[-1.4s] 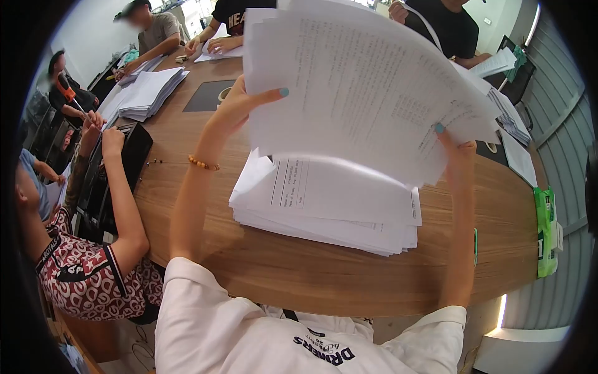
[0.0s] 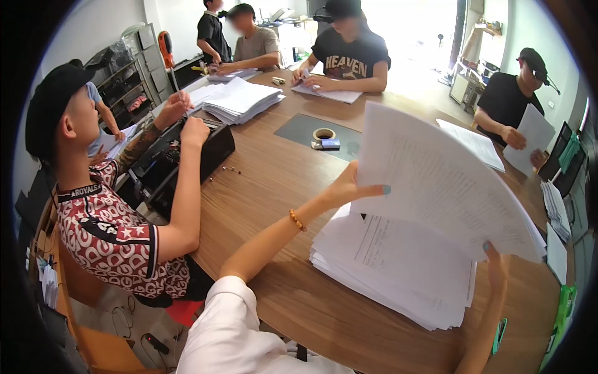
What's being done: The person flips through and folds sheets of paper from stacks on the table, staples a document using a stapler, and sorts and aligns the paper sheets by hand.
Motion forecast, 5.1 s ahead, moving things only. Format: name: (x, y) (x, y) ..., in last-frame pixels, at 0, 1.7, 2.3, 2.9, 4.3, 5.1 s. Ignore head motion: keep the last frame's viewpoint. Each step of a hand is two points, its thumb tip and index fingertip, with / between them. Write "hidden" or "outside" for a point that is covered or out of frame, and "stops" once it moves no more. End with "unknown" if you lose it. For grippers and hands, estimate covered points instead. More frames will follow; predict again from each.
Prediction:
bundle of printed sheets: (439, 182) (358, 82) (349, 102) (345, 104) (444, 173) (411, 235)
form sheet with black triangle logo: (397, 262) (397, 262) (409, 239) (405, 244) (435, 281) hidden
left hand: (388, 184)/(391, 178) (320, 128)/(341, 114) (338, 119)/(345, 118) (334, 120)/(344, 118) (353, 169)/(352, 161) (371, 158)/(368, 139)
right hand: (483, 244)/(492, 230) (503, 226)/(494, 231) (474, 246)/(479, 252) (476, 248)/(478, 254) (481, 232)/(483, 222) (456, 249)/(453, 243)

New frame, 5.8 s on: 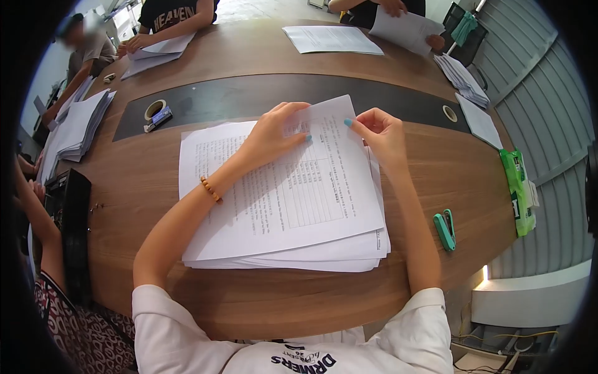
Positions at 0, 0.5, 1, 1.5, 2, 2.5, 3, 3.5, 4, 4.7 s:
left hand: (305, 137)/(309, 110) (302, 139)/(307, 111) (303, 137)/(304, 108) (304, 137)/(303, 107) (304, 138)/(306, 111) (305, 135)/(307, 101) (299, 142)/(292, 138) (297, 144)/(290, 138) stops
right hand: (349, 122)/(355, 124) (357, 126)/(360, 123) (345, 121)/(348, 112) (350, 123)/(342, 103) (351, 115)/(353, 111) (350, 132)/(344, 116) (346, 120)/(352, 114) (350, 111)/(354, 111) (346, 116)/(347, 114) (360, 162)/(348, 152)

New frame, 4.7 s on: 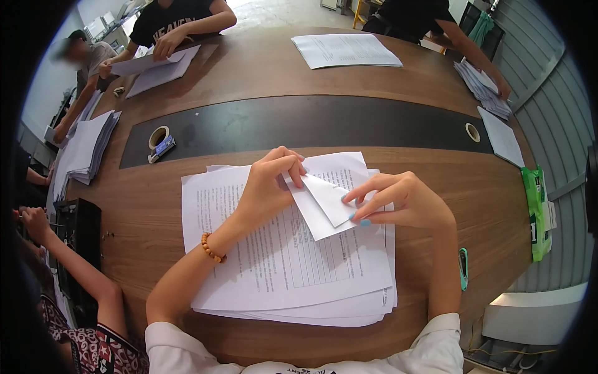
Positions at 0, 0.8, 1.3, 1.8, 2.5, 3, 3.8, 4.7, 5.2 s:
bundle of printed sheets: (288, 236) (286, 234) (279, 234) (279, 239) (290, 235) (292, 236) (298, 233) (303, 235) (305, 233)
left hand: (303, 192)/(293, 187) (300, 189)/(287, 182) (303, 187)/(290, 180) (306, 185)/(295, 177) (307, 189)/(310, 182) (304, 191)/(311, 184) (299, 197)/(295, 195) (296, 200)/(287, 195) (306, 200)/(299, 189)
right hand: (372, 218)/(359, 212) (360, 162)/(363, 158) (365, 160)/(369, 149) (361, 182)/(365, 182) (358, 162)/(365, 160) (359, 160)/(359, 157) (359, 158)/(363, 155) (388, 136)/(375, 138) (362, 154)/(366, 157)

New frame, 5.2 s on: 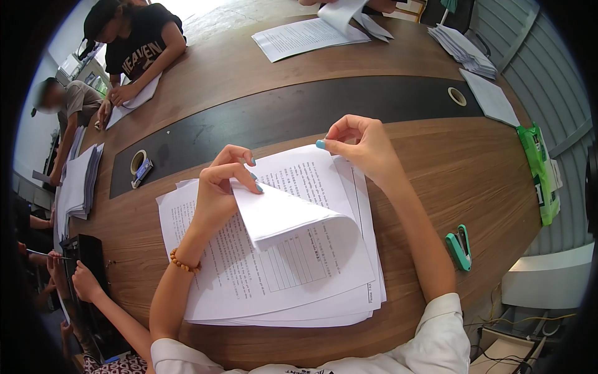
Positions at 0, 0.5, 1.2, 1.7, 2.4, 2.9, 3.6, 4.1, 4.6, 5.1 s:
bundle of printed sheets: (271, 236) (270, 236) (269, 235) (267, 237) (266, 240) (192, 273) (255, 229) (111, 268) (113, 277) (123, 285)
left hand: (266, 201)/(255, 192) (264, 204)/(253, 200) (263, 202)/(256, 199) (264, 202)/(255, 200) (262, 204)/(251, 205) (136, 243)/(129, 227) (213, 198)/(209, 180) (91, 174)/(99, 176) (88, 180)/(98, 183) (89, 183)/(98, 181)
right hand: (320, 142)/(328, 144) (315, 145)/(321, 145) (311, 145)/(311, 145) (308, 146)/(317, 149) (305, 153)/(311, 154) (311, 150)/(313, 150) (307, 162)/(275, 175) (356, 366)/(358, 350) unknown

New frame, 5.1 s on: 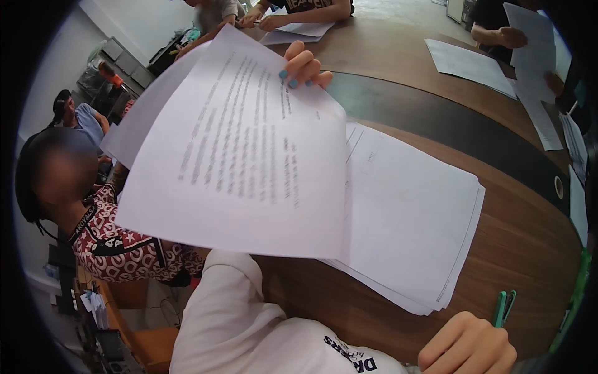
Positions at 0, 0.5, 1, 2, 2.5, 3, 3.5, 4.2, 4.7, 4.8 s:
bundle of printed sheets: (238, 154) (405, 139) (436, 101) (442, 107) (459, 91) (451, 88) (298, 114) (281, 102) (260, 93) (259, 95)
left hand: (274, 57)/(282, 62) (387, 64)/(374, 53) (332, 48)/(351, 12) (349, 124)/(380, 116) (370, 116)/(390, 114) (364, 98)/(380, 98) (311, 80)/(336, 86) (292, 76)/(321, 88) (277, 57)/(310, 73) (279, 51)/(312, 68)
right hand: outside (500, 180)/(462, 146) (534, 169)/(543, 138) (501, 179)/(522, 159) (487, 177)/(506, 158) (475, 172)/(476, 161) (333, 198)/(296, 176) (329, 193)/(293, 167) (300, 178)/(263, 149) (298, 178)/(257, 146)

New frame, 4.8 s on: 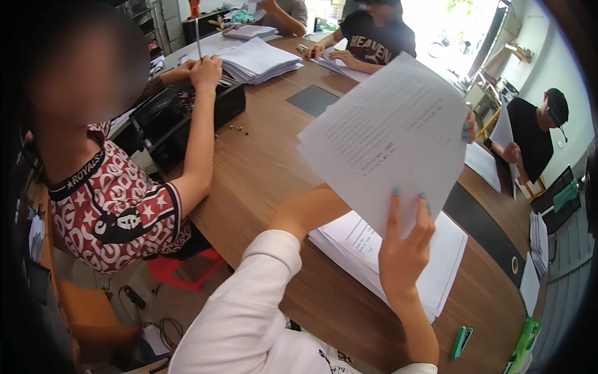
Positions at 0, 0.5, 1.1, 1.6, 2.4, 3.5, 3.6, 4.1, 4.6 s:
bundle of printed sheets: (388, 145) (472, 164) (474, 152) (466, 155) (461, 162) (471, 186) (473, 190) (469, 207) (422, 216)
left hand: (410, 118)/(417, 142) (441, 95)/(440, 123) (423, 159)/(427, 154) (411, 151)/(418, 159) (403, 185)/(408, 178) (405, 203)/(409, 201) (413, 191)/(417, 191) (458, 113)/(465, 117) (466, 151)/(467, 150)
right hand: (403, 225)/(397, 195) (501, 226)/(500, 213) (469, 214)/(475, 208) (461, 216)/(469, 207) (447, 230)/(449, 220) (449, 249)/(452, 240) (450, 253)/(452, 244) (443, 269)/(445, 260) (376, 309)/(368, 289)

